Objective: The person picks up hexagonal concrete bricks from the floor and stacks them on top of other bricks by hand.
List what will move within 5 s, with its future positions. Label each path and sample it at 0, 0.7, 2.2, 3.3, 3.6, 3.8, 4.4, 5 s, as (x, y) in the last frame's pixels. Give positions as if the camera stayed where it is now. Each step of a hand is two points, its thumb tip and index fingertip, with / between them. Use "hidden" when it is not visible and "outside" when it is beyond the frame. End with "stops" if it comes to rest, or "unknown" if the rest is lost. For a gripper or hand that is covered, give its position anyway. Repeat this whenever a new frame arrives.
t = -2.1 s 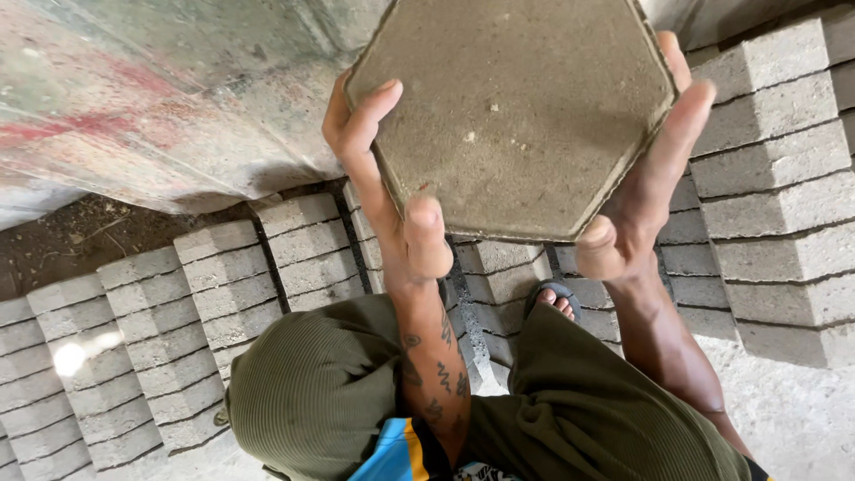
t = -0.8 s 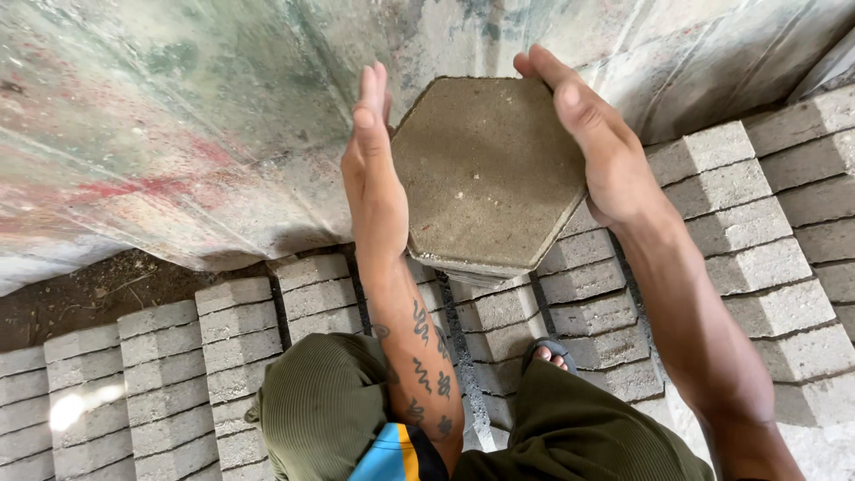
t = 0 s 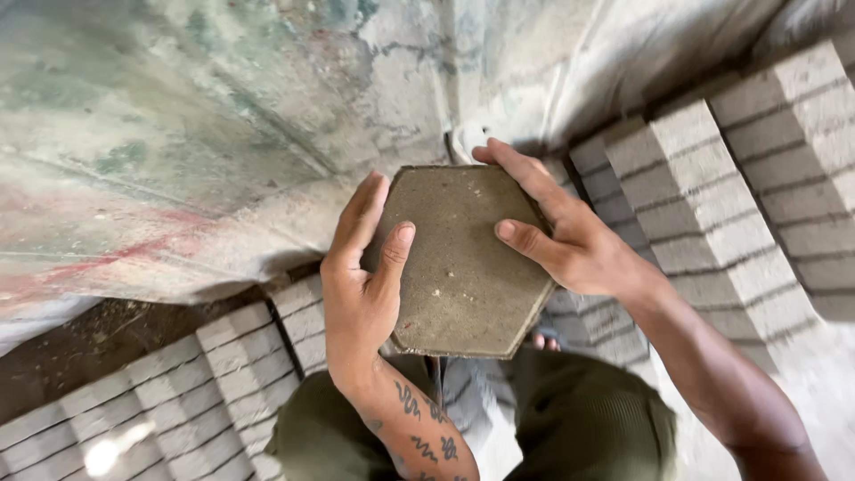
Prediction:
hexagonal concrete brick: (464, 261) (451, 195) hidden hidden hidden hidden hidden hidden
hexagonal concrete brick: hidden hidden outside (770, 378) (679, 385) (642, 355) (632, 346) (630, 348)
left hand: (403, 226)/(385, 181) (515, 288)/(486, 213) outside (695, 383)/(702, 393) (636, 396)/(631, 409) (598, 370)/(588, 371) (594, 359)/(572, 358) (690, 306)/(675, 309)
right hand: (504, 225)/(488, 148) (603, 350)/(605, 296) outside (787, 337)/(774, 348) (694, 355)/(689, 353) (674, 330)/(661, 323) (675, 328)/(666, 320) (785, 256)/(770, 270)

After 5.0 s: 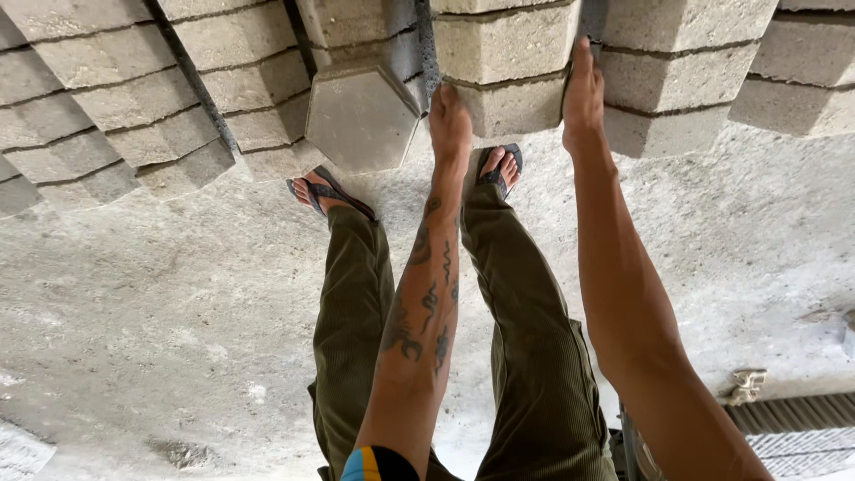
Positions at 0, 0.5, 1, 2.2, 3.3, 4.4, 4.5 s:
hexagonal concrete brick: (513, 107) (449, 186) (321, 118) (338, 130) (334, 120) hidden hidden
hexagonal concrete brick: (508, 47) (508, 47) (508, 47) (508, 47) (502, 115) (344, 144) (350, 146)
left hand: (456, 83)/(454, 85) (393, 171)/(394, 176) (278, 140)/(291, 123) (288, 120)/(300, 122) (434, 101)/(428, 108) (292, 134)/(307, 131) (293, 139)/(310, 137)
right hand: (580, 46)/(572, 64) (498, 139)/(496, 143) (402, 105)/(391, 86) (409, 105)/(433, 110) (576, 79)/(556, 98) (386, 120)/(414, 100) (407, 143)/(419, 105)

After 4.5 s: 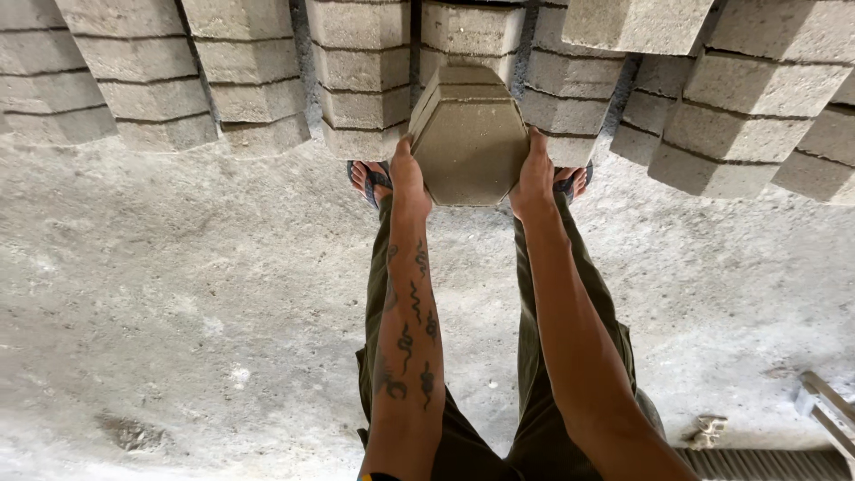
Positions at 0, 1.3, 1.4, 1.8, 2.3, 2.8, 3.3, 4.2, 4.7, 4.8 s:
hexagonal concrete brick: (636, 24) (656, 100) (654, 142) (494, 167) (479, 168) (482, 164) (481, 174) (481, 174) hidden hidden
hexagonal concrete brick: outside outside outside outside outside outside outside (716, 133) (495, 217) (489, 196)
left hand: (413, 135)/(416, 136) (615, 88)/(566, 77) (580, 138)/(550, 125) (423, 177)/(421, 147) (405, 165)/(408, 150) (411, 152)/(402, 139) outside (621, 99)/(539, 127) (400, 213)/(413, 177) (394, 188)/(405, 152)
right hand: (516, 158)/(531, 128) (729, 91)/(690, 100) (738, 125)/(702, 119) (575, 170)/(564, 149) (554, 142)/(546, 135) (555, 140)/(547, 134) (727, 12)/(697, 27) (819, 91)/(769, 71) (588, 188)/(553, 178) (586, 185)/(555, 172)

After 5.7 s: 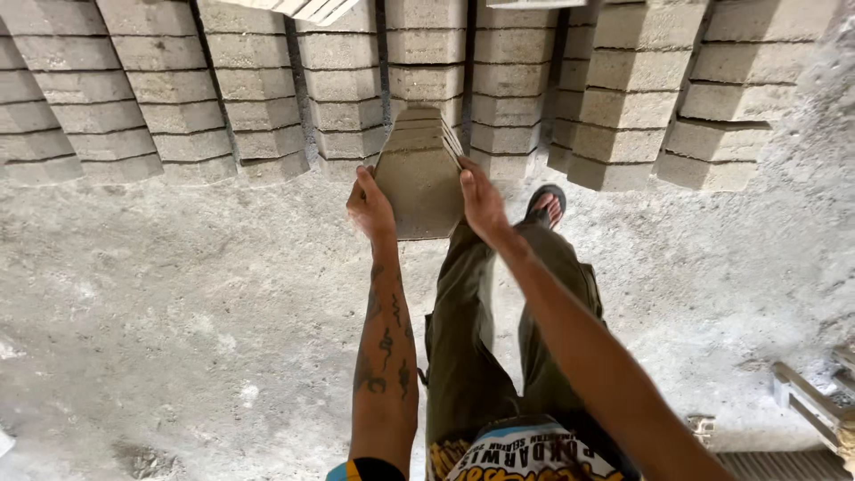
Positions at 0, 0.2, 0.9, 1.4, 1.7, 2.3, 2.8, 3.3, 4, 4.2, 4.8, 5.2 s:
hexagonal concrete brick: (418, 194) (405, 181) (405, 181) (405, 181) (405, 181) hidden hidden hidden hidden hidden hidden hidden
hexagonal concrete brick: (534, 4) (534, 4) (534, 4) (513, 37) (528, 37) (418, 215) (412, 209) (400, 192) (400, 192) (400, 192) (400, 192) hidden
hexagonal concrete brick: hidden hidden outside outside outside outside outside outside outside outside outside (477, 161)
left hand: (357, 169)/(371, 169) (364, 161)/(357, 155) outside/(462, 6) outside outside/(472, 6) (322, 219)/(357, 195) (333, 207)/(361, 193) (329, 178)/(357, 168) outside outside outside (421, 168)/(398, 156)
right hand: (465, 169)/(459, 160) (517, 154)/(510, 150) outside/(585, 9) (554, 52)/(562, 29) (586, 20)/(568, 42) (502, 186)/(475, 186) (498, 199)/(467, 188) (510, 133)/(491, 144) outside outside outside (532, 149)/(530, 118)

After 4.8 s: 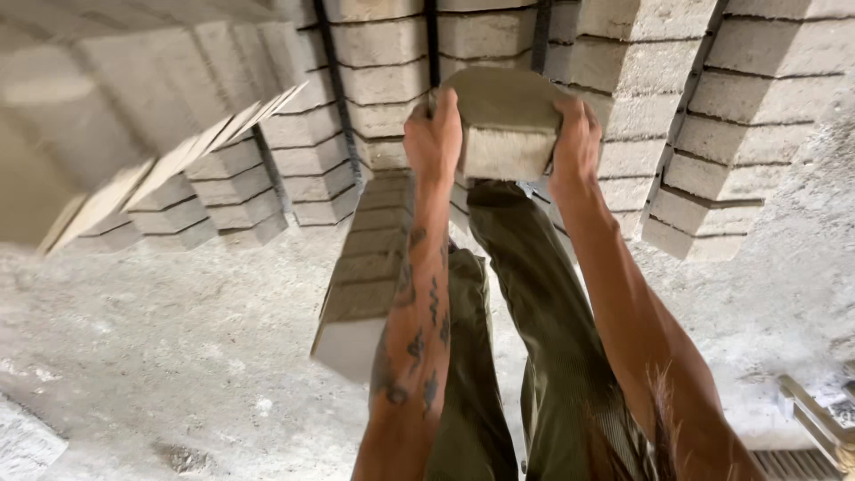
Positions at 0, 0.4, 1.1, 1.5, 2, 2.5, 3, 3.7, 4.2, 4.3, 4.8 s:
hexagonal concrete brick: (505, 123) (373, 458) (342, 425) (355, 394) (355, 380) stops
hexagonal concrete brick: (588, 254) (588, 254) (588, 254) (588, 254) (588, 254) (588, 254) (585, 248) (493, 193) (487, 163) stops
left hand: (447, 95)/(456, 120) (332, 417)/(324, 358) (305, 410)/(301, 379) (288, 395)/(297, 372) (303, 439)/(286, 402) (550, 277)/(540, 263) (544, 221)/(539, 214) (454, 189)/(443, 176) (440, 158)/(438, 150) (440, 158)/(437, 149) (487, 200)/(470, 193)
right hand: (563, 99)/(550, 105) (451, 390)/(458, 330) (401, 448)/(412, 394) (402, 418)/(412, 372) (447, 380)/(441, 342) (629, 263)/(623, 257) (638, 216)/(624, 215) (534, 175)/(531, 171) (540, 150)/(529, 134) (542, 148)/(529, 133) (567, 185)/(556, 173)

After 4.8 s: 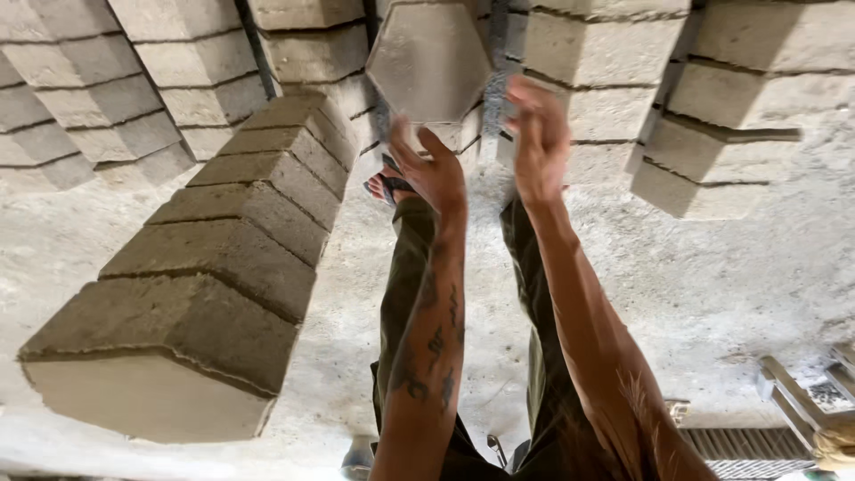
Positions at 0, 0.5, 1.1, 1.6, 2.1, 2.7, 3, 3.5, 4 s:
hexagonal concrete brick: (590, 163) (573, 165) (487, 210) (427, 90) (431, 82) (430, 74) stops
hexagonal concrete brick: (596, 116) (596, 116) (596, 116) (596, 116) (596, 116) (596, 116) (596, 115) (559, 177) (456, 175)
left hand: (422, 128)/(399, 118) (517, 126)/(514, 125) (429, 189)/(442, 205) (341, 73)/(360, 54) (354, 66)/(370, 79) (432, 103)/(417, 83) (544, 90)/(517, 81) (500, 163)/(517, 177) (376, 181)/(385, 169)
right hand: (528, 102)/(515, 85) (653, 107)/(642, 128) (529, 181)/(525, 186) (501, 79)/(491, 67) (500, 57)/(495, 59) (548, 92)/(537, 79) (679, 72)/(650, 77) (619, 137)/(613, 165) (533, 143)/(516, 168)

